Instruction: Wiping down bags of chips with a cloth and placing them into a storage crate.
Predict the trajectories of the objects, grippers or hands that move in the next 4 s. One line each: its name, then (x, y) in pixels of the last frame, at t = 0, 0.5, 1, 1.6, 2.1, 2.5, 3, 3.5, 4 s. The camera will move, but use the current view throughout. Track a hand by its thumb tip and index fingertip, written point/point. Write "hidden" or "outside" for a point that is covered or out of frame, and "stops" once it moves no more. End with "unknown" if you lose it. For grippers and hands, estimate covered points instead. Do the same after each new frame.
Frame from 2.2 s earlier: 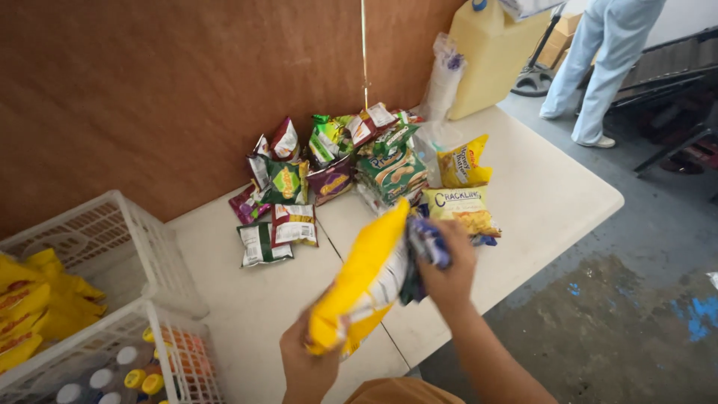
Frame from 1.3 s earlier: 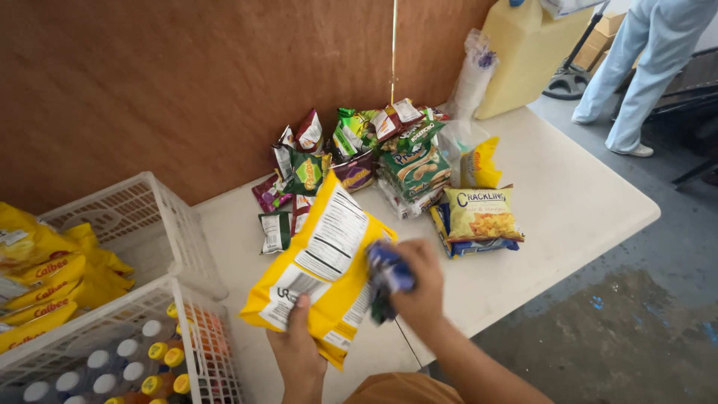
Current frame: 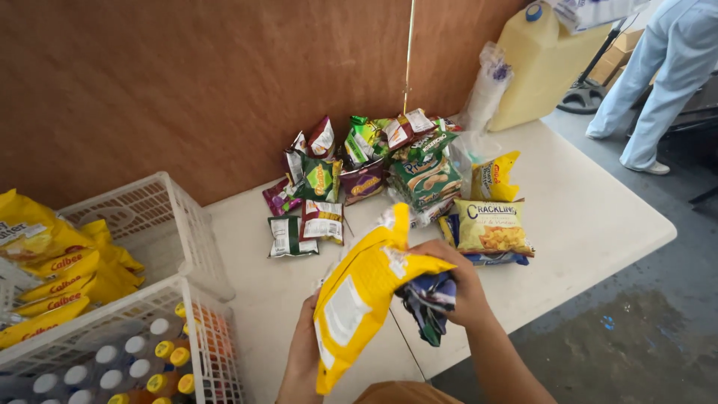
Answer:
yellow Calbee Honey Butter chip bag: (361, 292) (361, 269) (355, 287) (353, 279) (359, 258) (360, 278) (363, 253) (345, 241) (362, 254)
blue patterned cloth: (427, 301) (431, 290) (412, 274) (393, 279) (361, 319) (410, 250) (382, 296) (385, 308) (446, 223)
left hand: (320, 296)/(342, 288) (356, 314)/(315, 262) (336, 301)/(326, 290) (344, 315)/(330, 285) (342, 312)/(336, 278) (351, 316)/(342, 283) (352, 305)/(344, 295) (328, 282)/(325, 276) (336, 288)/(326, 276)
right hand: (411, 292)/(413, 256) (429, 265)/(423, 252) (410, 265)/(415, 235) (391, 271)/(389, 248) (365, 328)/(348, 295) (409, 252)/(406, 219) (387, 301)/(375, 270) (389, 317)/(373, 284) (446, 225)/(445, 196)

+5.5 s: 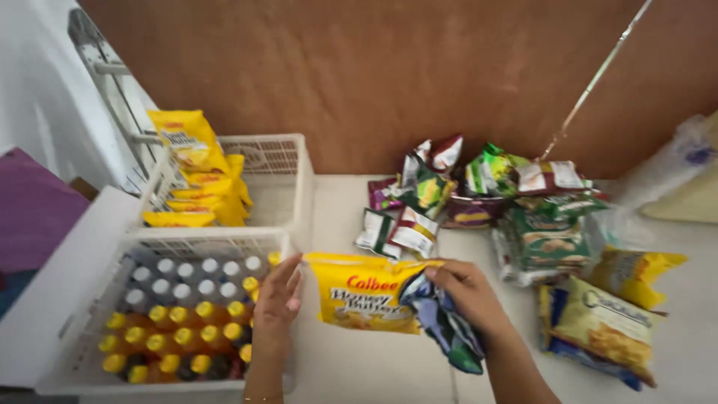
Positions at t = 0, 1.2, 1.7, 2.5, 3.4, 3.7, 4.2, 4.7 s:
yellow Calbee Honey Butter chip bag: (365, 294) (246, 176) (233, 159) (239, 175) (233, 170) (231, 168) (221, 171) (197, 164)
blue patterned cloth: (443, 320) (240, 181) (222, 153) (257, 193) (235, 190) (239, 193) (291, 201) (383, 290)
left hand: (300, 301)/(293, 262) (133, 131)/(130, 130) (131, 108)/(129, 110) (196, 160)/(169, 166) (193, 166)/(187, 171) (196, 165)/(164, 163) (236, 188)/(211, 172) (318, 212)/(322, 210)
right hand: (434, 275)/(428, 285) (216, 144)/(225, 147) (202, 118)/(211, 120) (235, 162)/(245, 166) (214, 163)/(221, 149) (218, 165)/(226, 155) (282, 167)/(278, 166) (398, 259)/(383, 257)

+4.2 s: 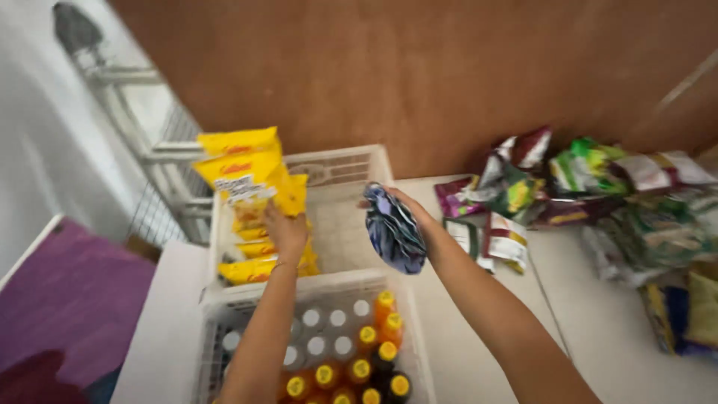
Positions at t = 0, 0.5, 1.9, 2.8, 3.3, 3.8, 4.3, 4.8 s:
yellow Calbee Honey Butter chip bag: (702, 305) (702, 305) outside hidden hidden hidden hidden hidden
blue patterned cloth: (394, 229) (491, 308) (711, 266) outside outside outside outside outside
left hand: (301, 214)/(269, 199) (412, 234)/(412, 229) (545, 350)/(534, 354) (673, 369)/(647, 345) (685, 391)/(662, 362) (709, 374)/(683, 343) (651, 375)/(646, 368) (708, 393)/(699, 365)
right hand: (382, 191)/(367, 189) (504, 273)/(481, 271) outside outside outside outside outside outside

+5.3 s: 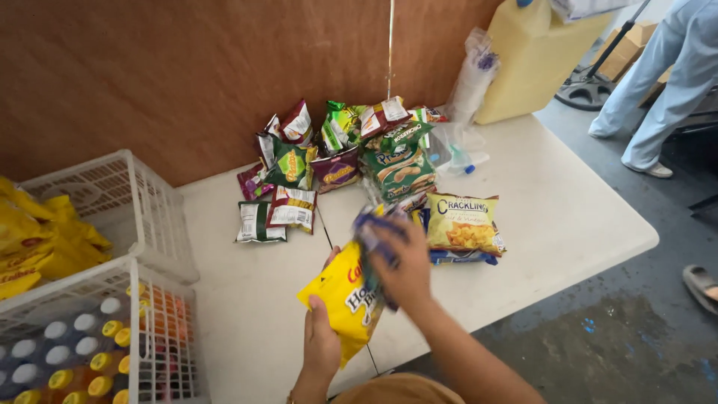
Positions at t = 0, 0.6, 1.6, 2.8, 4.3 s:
yellow Calbee Honey Butter chip bag: (348, 296) (351, 298) (351, 304) (363, 304) (292, 259)
blue patterned cloth: (379, 247) (384, 241) (383, 246) (393, 247) (388, 292)
left hand: (313, 294)/(335, 257) (310, 304)/(331, 261) (316, 306)/(337, 264) (319, 309)/(343, 263) (317, 328)/(310, 292)
right hand: (372, 254)/(371, 225) (379, 236)/(381, 215) (378, 247)/(378, 223) (391, 258)/(391, 227) (373, 279)/(359, 243)

